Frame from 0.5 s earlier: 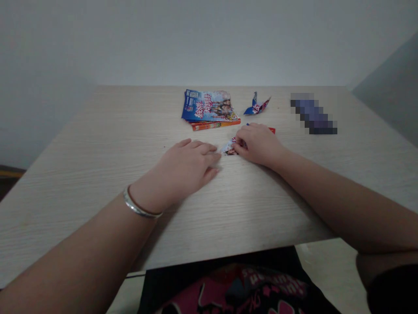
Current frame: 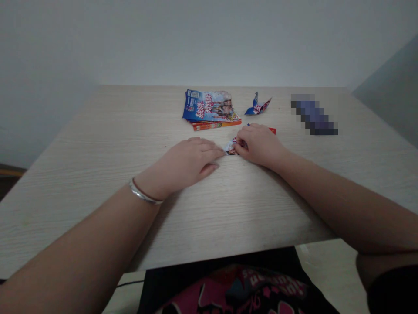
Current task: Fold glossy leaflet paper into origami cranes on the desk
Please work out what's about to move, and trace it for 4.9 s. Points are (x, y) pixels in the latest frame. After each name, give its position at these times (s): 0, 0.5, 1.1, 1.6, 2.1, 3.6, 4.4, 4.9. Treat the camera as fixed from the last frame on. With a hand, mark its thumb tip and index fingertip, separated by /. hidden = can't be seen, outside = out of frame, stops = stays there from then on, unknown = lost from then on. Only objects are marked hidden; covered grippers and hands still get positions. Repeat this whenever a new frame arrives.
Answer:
left hand: (217, 164)/(223, 156) (222, 167)/(220, 162) (226, 171)/(230, 153) (226, 172)/(230, 154) (225, 170)/(229, 153) (220, 167)/(222, 153) (218, 154)/(216, 155) (221, 152)/(219, 154)
right hand: (235, 144)/(240, 148) (234, 144)/(238, 146) (240, 141)/(241, 135) (240, 141)/(237, 144) (243, 155)/(232, 156) (270, 135)/(265, 138) (234, 155)/(228, 153) (231, 151)/(229, 152)

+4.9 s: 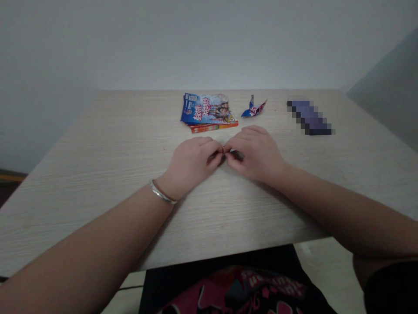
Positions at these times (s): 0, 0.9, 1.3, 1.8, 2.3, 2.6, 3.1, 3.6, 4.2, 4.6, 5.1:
orange and blue glossy leaflet sheet: (230, 147) (230, 146) (233, 143) (234, 145) (233, 156) (232, 157) (236, 156) (237, 155) (239, 154) (240, 153) (242, 149)
left hand: (220, 154)/(217, 157) (218, 154)/(216, 158) (213, 151)/(211, 155) (209, 151)/(210, 155) (215, 160)/(216, 162) (215, 165)/(214, 166) (207, 169)/(208, 169) (204, 169)/(203, 168) (202, 166)/(202, 166) (204, 165)/(201, 165) (198, 157)/(200, 156)
right hand: (228, 153)/(227, 155) (240, 153)/(238, 152) (250, 147)/(248, 146) (247, 145)/(242, 138) (234, 154)/(230, 156) (230, 158)/(229, 160) (238, 156)/(237, 159) (243, 153)/(242, 156) (245, 153)/(244, 155) (245, 152)/(245, 155) (249, 147)/(246, 150)

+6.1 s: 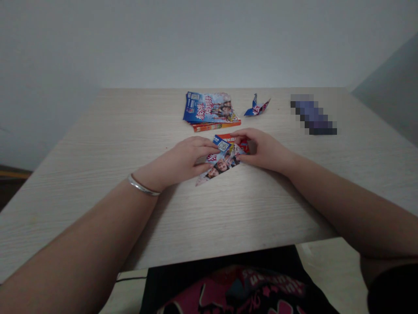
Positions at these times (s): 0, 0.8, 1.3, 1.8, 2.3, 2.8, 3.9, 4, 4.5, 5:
orange and blue glossy leaflet sheet: (225, 155) (224, 154) (219, 151) (217, 150) (221, 139) (220, 137) (229, 159) (229, 156) (221, 144) (218, 143)
left hand: (213, 165)/(219, 154) (206, 157)/(217, 152) (193, 153)/(197, 153) (200, 160)/(207, 149) (203, 148)/(197, 156) (200, 145)/(201, 133) (200, 148)/(201, 150) (200, 146)/(202, 147) (215, 160)/(217, 145) (206, 157)/(214, 157)
right hand: (237, 158)/(228, 137) (252, 152)/(242, 154) (249, 155)/(241, 148) (243, 158)/(234, 149) (244, 146)/(245, 147) (243, 142)/(237, 132) (251, 137)/(239, 134) (249, 141)/(240, 139) (247, 146)/(246, 146) (241, 153)/(240, 152)

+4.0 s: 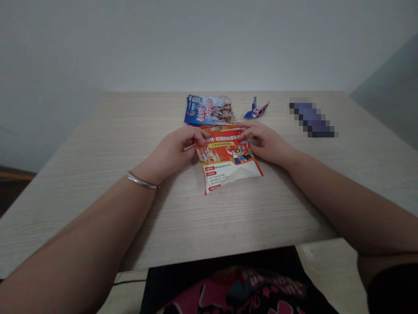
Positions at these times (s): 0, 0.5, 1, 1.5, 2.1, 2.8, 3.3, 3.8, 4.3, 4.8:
orange and blue glossy leaflet sheet: (227, 158) (220, 146) (217, 145) (215, 145) (215, 145) (214, 143) (211, 144) (207, 142) stops
left hand: (199, 147)/(201, 149) (214, 161)/(215, 147) (205, 158)/(213, 159) (213, 176)/(220, 158) (211, 171)/(213, 159) (206, 151)/(203, 160) (200, 149)/(198, 146) (204, 163)/(208, 154) (205, 165)/(210, 153) (207, 167)/(209, 153)
right hand: (247, 143)/(238, 141) (245, 148)/(244, 148) (239, 155)/(238, 154) (235, 159)/(235, 156) (237, 159)/(238, 157) (238, 156)/(236, 154) (231, 158)/(221, 153) (231, 155)/(225, 151) (230, 154)/(227, 152) (229, 153)/(223, 151)

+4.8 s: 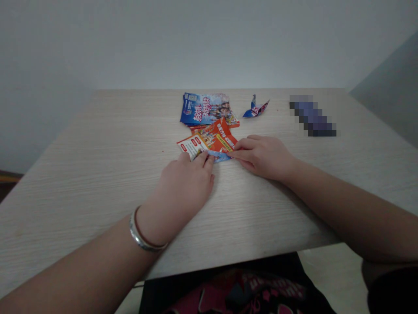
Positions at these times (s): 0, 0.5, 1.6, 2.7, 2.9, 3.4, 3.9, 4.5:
left hand: (211, 174)/(212, 158) (211, 172)/(211, 156) (215, 171)/(219, 154) (222, 174)/(224, 153) (222, 174)/(225, 154) (220, 173)/(221, 154) (223, 175)/(220, 155) (224, 176)/(224, 157)
right hand: (235, 158)/(227, 155) (236, 157)/(228, 154) (234, 156)/(228, 154) (241, 154)/(233, 151) (240, 155)/(233, 156) (241, 155)/(231, 154) (240, 155)/(231, 155) (242, 155)/(236, 155)

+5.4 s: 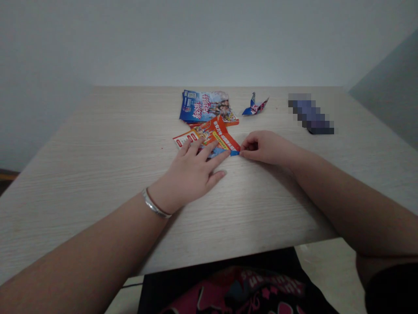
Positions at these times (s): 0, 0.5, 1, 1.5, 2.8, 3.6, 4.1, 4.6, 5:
left hand: (224, 172)/(227, 153) (228, 176)/(233, 158) (226, 176)/(229, 154) (233, 180)/(224, 151) (230, 177)/(224, 152) (227, 175)/(223, 152) stops
right hand: (240, 153)/(241, 155) (255, 160)/(254, 162) (243, 155)/(237, 153) (240, 147)/(234, 148) (241, 149)/(233, 149) (240, 148)/(235, 150) (244, 150)/(232, 150) (244, 150)/(235, 152) (249, 150)/(241, 154)

